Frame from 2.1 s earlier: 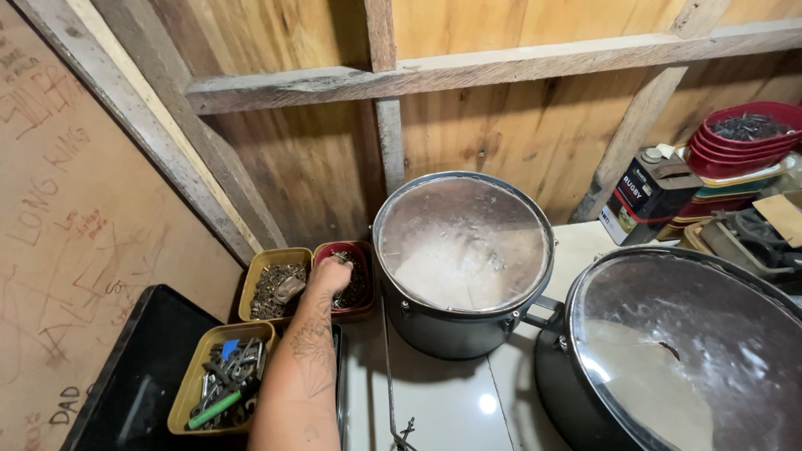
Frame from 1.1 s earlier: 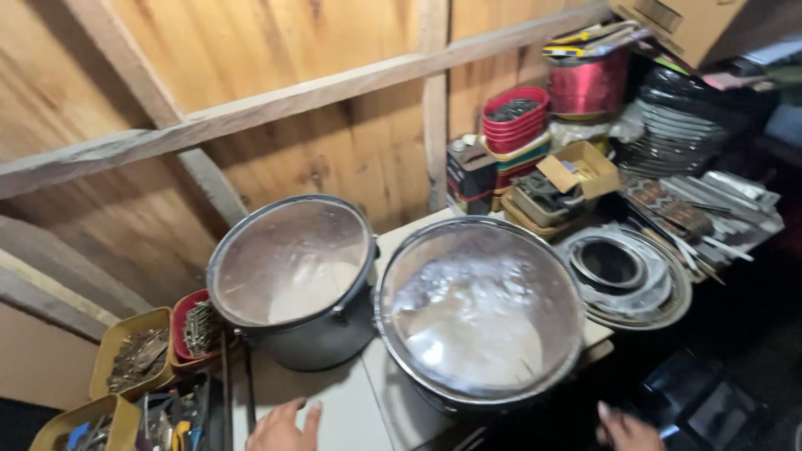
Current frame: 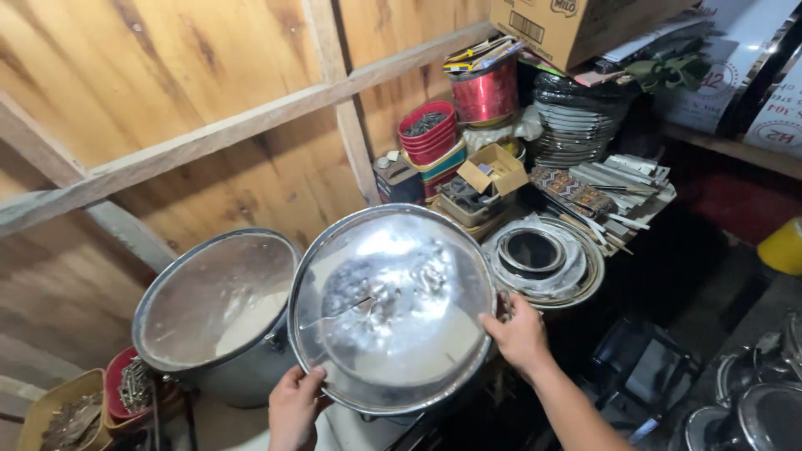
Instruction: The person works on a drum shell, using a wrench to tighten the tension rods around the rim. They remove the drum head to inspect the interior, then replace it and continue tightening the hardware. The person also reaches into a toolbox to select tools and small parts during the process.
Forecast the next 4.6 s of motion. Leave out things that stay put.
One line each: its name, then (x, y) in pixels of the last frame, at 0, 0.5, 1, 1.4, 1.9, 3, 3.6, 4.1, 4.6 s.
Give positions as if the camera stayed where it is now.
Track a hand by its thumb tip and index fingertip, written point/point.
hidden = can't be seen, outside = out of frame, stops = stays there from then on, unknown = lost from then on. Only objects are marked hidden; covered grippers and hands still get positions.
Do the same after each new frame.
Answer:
torn clear drum head: (392, 308) (390, 325) (387, 323) (400, 324) (404, 320) (163, 436) (181, 389) (216, 351) (468, 308)
metal drum hoop: (392, 311) (384, 330) (383, 328) (400, 325) (406, 325) (402, 308) (409, 312) stops
slim metal hand tool: (504, 304) (497, 328) (488, 315) (497, 302) (497, 283) (492, 293) (503, 288) (546, 335) (585, 330)
left hand: (319, 367)/(322, 364) (304, 367)/(313, 383) (300, 360)/(309, 361) (281, 375)/(321, 361) (307, 371)/(328, 358) outside outside/(121, 439) (176, 427)/(179, 426) (400, 354)/(399, 344)
right hand: (482, 316)/(497, 308) (476, 336)/(491, 329) (469, 319)/(493, 329) (490, 308)/(494, 304) (498, 290)/(497, 286) (489, 297)/(492, 297) (502, 289)/(500, 287) (537, 313)/(528, 304) (567, 299)/(553, 290)

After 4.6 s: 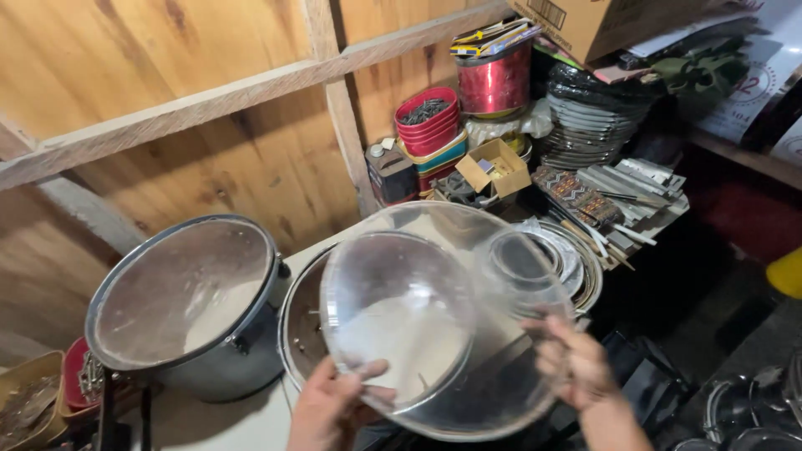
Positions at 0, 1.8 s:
torn clear drum head: (445, 319) (510, 272)
left hand: (359, 376)/(362, 360) (361, 416)/(360, 396)
right hand: (551, 321)/(537, 310) (483, 316)/(487, 338)

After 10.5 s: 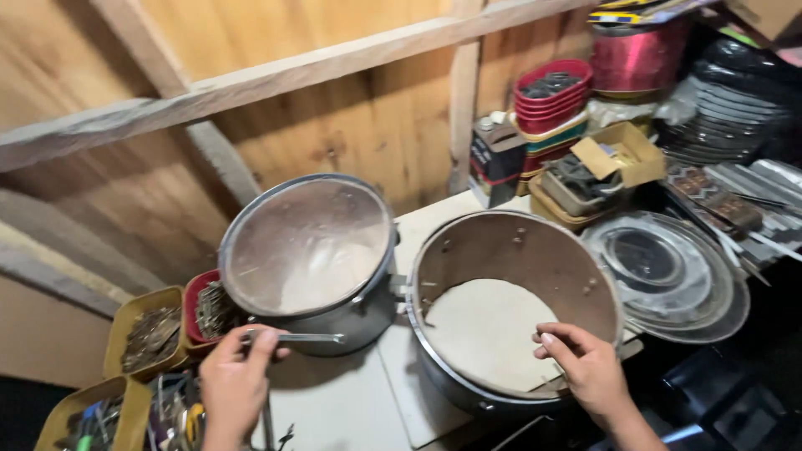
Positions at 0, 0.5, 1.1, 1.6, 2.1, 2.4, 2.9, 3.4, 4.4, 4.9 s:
silver combination wrench: (296, 338) (430, 328) (468, 248) (458, 268) (438, 289) (425, 278) (428, 288) (443, 288) (452, 264) (456, 266)
left hand: (271, 332)/(277, 333) (436, 325)/(434, 318) (408, 348)/(403, 341) (401, 350)/(397, 338) (422, 318)/(418, 303) (401, 299)/(400, 299) (435, 288)/(420, 293) (392, 328)/(390, 332) (436, 342)/(415, 333) (437, 341)/(418, 335)
right hand: (544, 340)/(537, 333) (483, 324)/(475, 316) (454, 254)/(450, 263) (457, 265)/(452, 270) (447, 279)/(441, 283) (461, 243)/(459, 251) (434, 286)/(433, 287) (434, 293)/(432, 287) (448, 261)/(453, 256) (455, 258)/(465, 259)

